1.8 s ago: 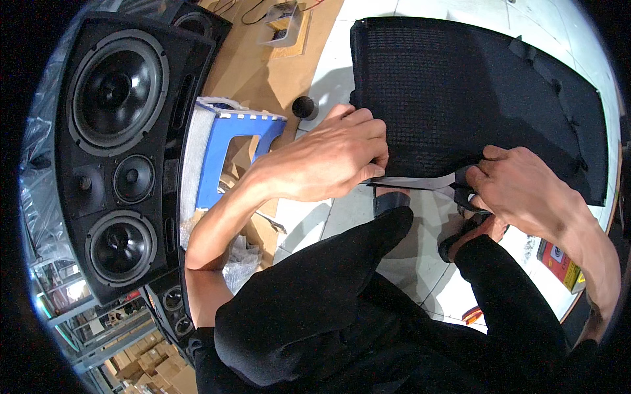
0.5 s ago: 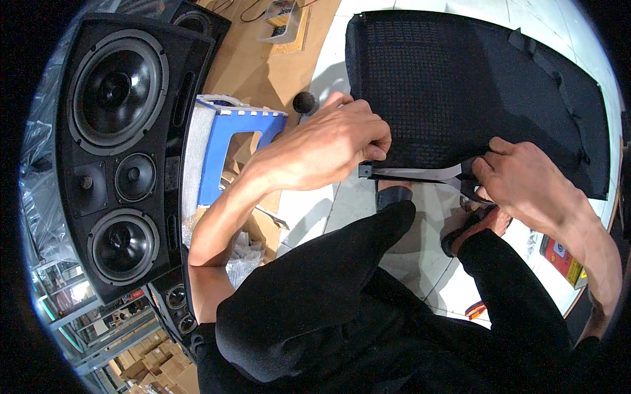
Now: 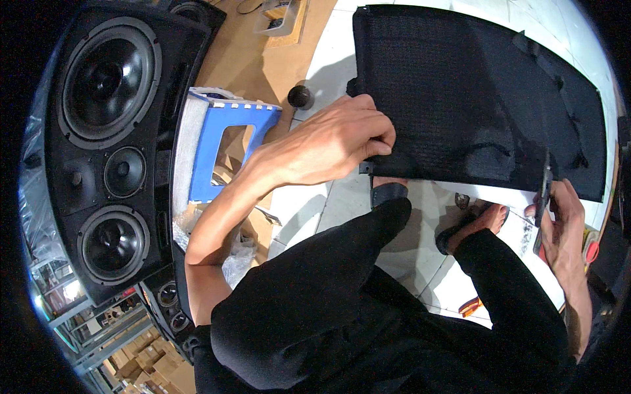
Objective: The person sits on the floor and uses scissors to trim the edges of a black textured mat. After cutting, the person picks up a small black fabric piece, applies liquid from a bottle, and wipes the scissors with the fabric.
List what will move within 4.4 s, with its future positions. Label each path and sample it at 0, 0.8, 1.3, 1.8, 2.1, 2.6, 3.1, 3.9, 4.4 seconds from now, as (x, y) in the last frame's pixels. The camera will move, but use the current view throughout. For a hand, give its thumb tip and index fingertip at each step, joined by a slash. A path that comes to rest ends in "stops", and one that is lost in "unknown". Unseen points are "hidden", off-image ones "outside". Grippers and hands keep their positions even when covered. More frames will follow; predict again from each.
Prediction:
black-handled scissors: (544, 192) (582, 154) (504, 288) (434, 295) (435, 277) (430, 272) (428, 269) (421, 270) (417, 271)
black textured mat: (481, 97) (492, 121) (490, 132) (488, 162) (478, 174) (461, 182) (459, 179) (462, 155) (464, 144)
left hand: (375, 150)/(376, 142) (431, 183)/(430, 175) (403, 202)/(416, 175) (437, 200)/(432, 182) (441, 195)/(433, 179) (441, 194)/(432, 179) (439, 192)/(429, 179) (430, 186)/(425, 173) (426, 183)/(416, 170)
right hand: (538, 212)/(547, 201) (573, 162)/(587, 150) (504, 327)/(519, 314) (430, 322)/(445, 316) (428, 307)/(439, 308) (424, 301)/(433, 306) (421, 299)/(431, 302) (412, 307)/(421, 308) (409, 306)/(416, 309)

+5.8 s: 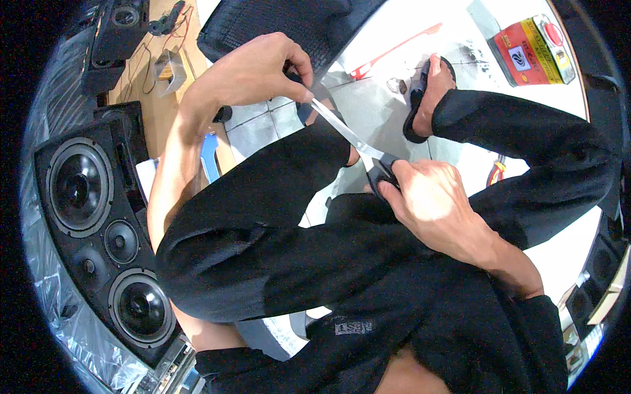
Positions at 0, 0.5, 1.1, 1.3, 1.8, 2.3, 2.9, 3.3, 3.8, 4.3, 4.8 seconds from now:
black-handled scissors: (366, 151) (387, 163) (387, 162) (374, 156) (365, 144) (362, 151) (344, 158) (345, 146) (349, 135) (365, 148) (361, 149)
black textured mat: (301, 15) (309, 2) outside outside (310, 3) (307, 6) stops
left hand: (305, 99)/(300, 85) (306, 73)/(297, 73) (312, 62)/(300, 62) (313, 59)/(302, 60) (311, 58)/(300, 56) (310, 56)/(298, 57) (314, 61)/(304, 63) (315, 63)/(302, 64) (314, 63)/(301, 65) (307, 49)/(295, 52) (315, 51)/(307, 51)
right hand: (386, 189)/(404, 185) (403, 198)/(422, 196) (401, 198)/(422, 196) (391, 192)/(411, 188) (389, 185)/(407, 180) (383, 194)/(398, 193) (361, 202)/(374, 203) (374, 192)/(379, 185) (380, 170)/(388, 166) (385, 182)/(400, 177) (376, 183)/(395, 178)

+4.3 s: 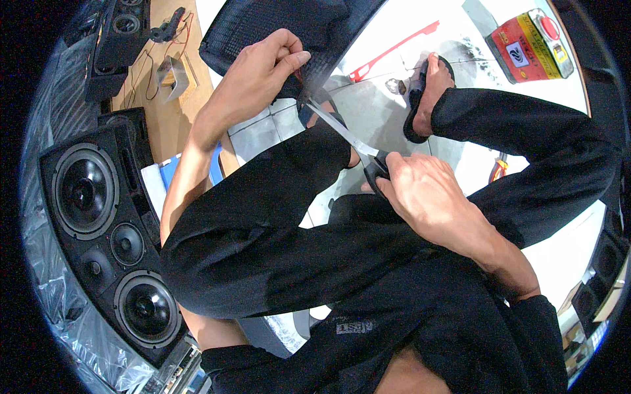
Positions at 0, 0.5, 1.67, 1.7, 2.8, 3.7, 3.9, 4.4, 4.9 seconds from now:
black-handled scissors: (364, 149) (361, 150) (362, 150) (362, 150) (363, 145) (407, 143) (400, 154) (379, 146) (384, 151)
black textured mat: (301, 15) (300, 12) (299, 16) (299, 17) (300, 15) outside outside outside outside
left hand: (304, 53)/(294, 56) (313, 55)/(305, 55) (295, 85)/(290, 82) (295, 84)/(289, 82) (299, 77)/(297, 72) (306, 79)/(300, 70) stops
right hand: (384, 182)/(399, 177) (376, 182)/(395, 177) (378, 185)/(397, 182) (378, 185)/(398, 182) (386, 178)/(399, 173) (423, 174)/(426, 170) (417, 181)/(417, 179) (388, 174)/(401, 177) (399, 178)/(403, 180)

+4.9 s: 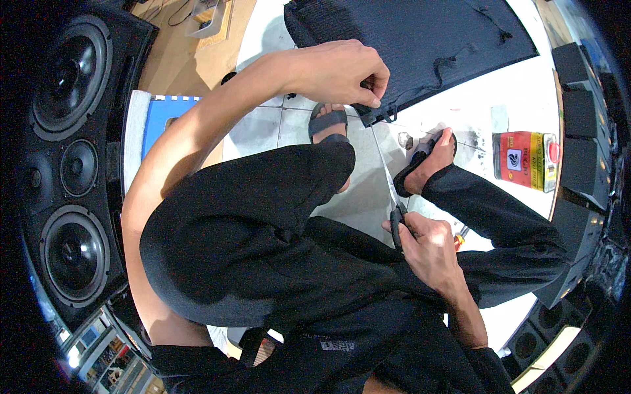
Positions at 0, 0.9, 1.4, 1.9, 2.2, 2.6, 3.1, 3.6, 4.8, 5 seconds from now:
black-handled scissors: (393, 196) (416, 202) (422, 198) (431, 199) (416, 204) (394, 200) (389, 191) (397, 200) stops
black textured mat: (416, 37) (422, 34) (422, 34) (421, 34) (417, 35) (418, 35) (413, 38) (409, 32) (398, 46) (399, 47)
left hand: (374, 103)/(366, 94) (387, 111)/(387, 102) (396, 158)/(382, 148) (351, 119)/(358, 91) (352, 113)/(355, 99) (367, 103)/(367, 97) (371, 107)/(373, 100) (384, 112)/(385, 108) (379, 119)/(381, 116) (385, 113)/(384, 113)
right hand: (398, 224)/(398, 226) (424, 233)/(439, 225) (431, 229)/(446, 223) (425, 235)/(445, 225) (413, 241)/(432, 234) (400, 233)/(415, 236) (395, 225)/(409, 230) (400, 232)/(415, 231) (398, 240)/(411, 227) (397, 238)/(413, 228)

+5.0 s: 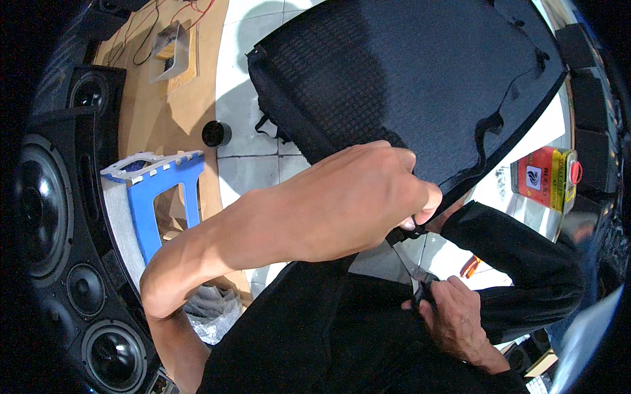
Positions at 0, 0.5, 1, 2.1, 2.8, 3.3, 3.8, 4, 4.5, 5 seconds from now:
black-handled scissors: (415, 273) (421, 287) (468, 273) (482, 283) (489, 281) (485, 274) (483, 278) (481, 273) (476, 272) (476, 272)
black textured mat: (419, 89) (421, 88) (464, 92) (506, 149) (486, 136) (486, 136) (482, 128) (482, 127) (482, 123) (482, 118)
left hand: (411, 216)/(409, 216) (414, 210)/(418, 200) (385, 217)/(417, 165) (432, 264)/(433, 235) (462, 236)/(458, 224) (466, 240)/(459, 232) (468, 233)/(462, 221) (471, 230)/(465, 221) (469, 233)/(464, 223) (468, 227)/(472, 197)
right hand: (418, 309)/(434, 301) (420, 320)/(439, 311) (447, 312)/(451, 302) (473, 319)/(489, 301) (496, 310)/(508, 303) (499, 303)/(514, 299) (491, 305)/(501, 293) (493, 301)/(505, 295) (488, 300)/(498, 291) (492, 295)/(499, 295)

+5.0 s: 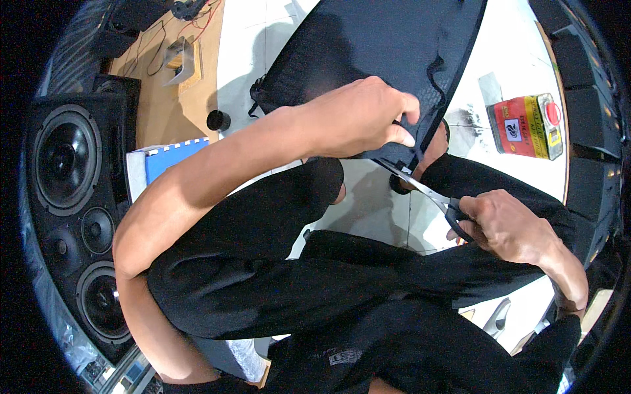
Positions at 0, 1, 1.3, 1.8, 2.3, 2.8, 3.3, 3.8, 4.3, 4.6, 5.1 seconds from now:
black-handled scissors: (440, 201) (431, 195) (423, 190) (421, 191) (415, 181) (416, 175) (408, 171) (407, 166) (413, 168) (395, 158) (390, 154)
black textured mat: (385, 49) (386, 48) (381, 48) (381, 48) (379, 43) (365, 43) (360, 42) (362, 43) (356, 38) stops
left hand: (405, 143)/(405, 119) (371, 135)/(365, 131) (373, 135)/(367, 133) (376, 133)/(369, 132) (380, 133)/(379, 130) (384, 129)/(384, 122) (389, 129)/(386, 122) (394, 123)/(392, 114) (392, 116)/(389, 105) (397, 116)/(393, 107) (400, 111)/(397, 103)
right hand: (464, 226)/(474, 227) (453, 226)/(462, 217) (444, 218)/(447, 211) (439, 221)/(449, 213) (430, 212)/(447, 207) (436, 205)/(447, 203) (422, 200)/(438, 189) (418, 195)/(439, 188) (433, 195)/(446, 192) (409, 185)/(431, 178) (411, 179)/(425, 176)

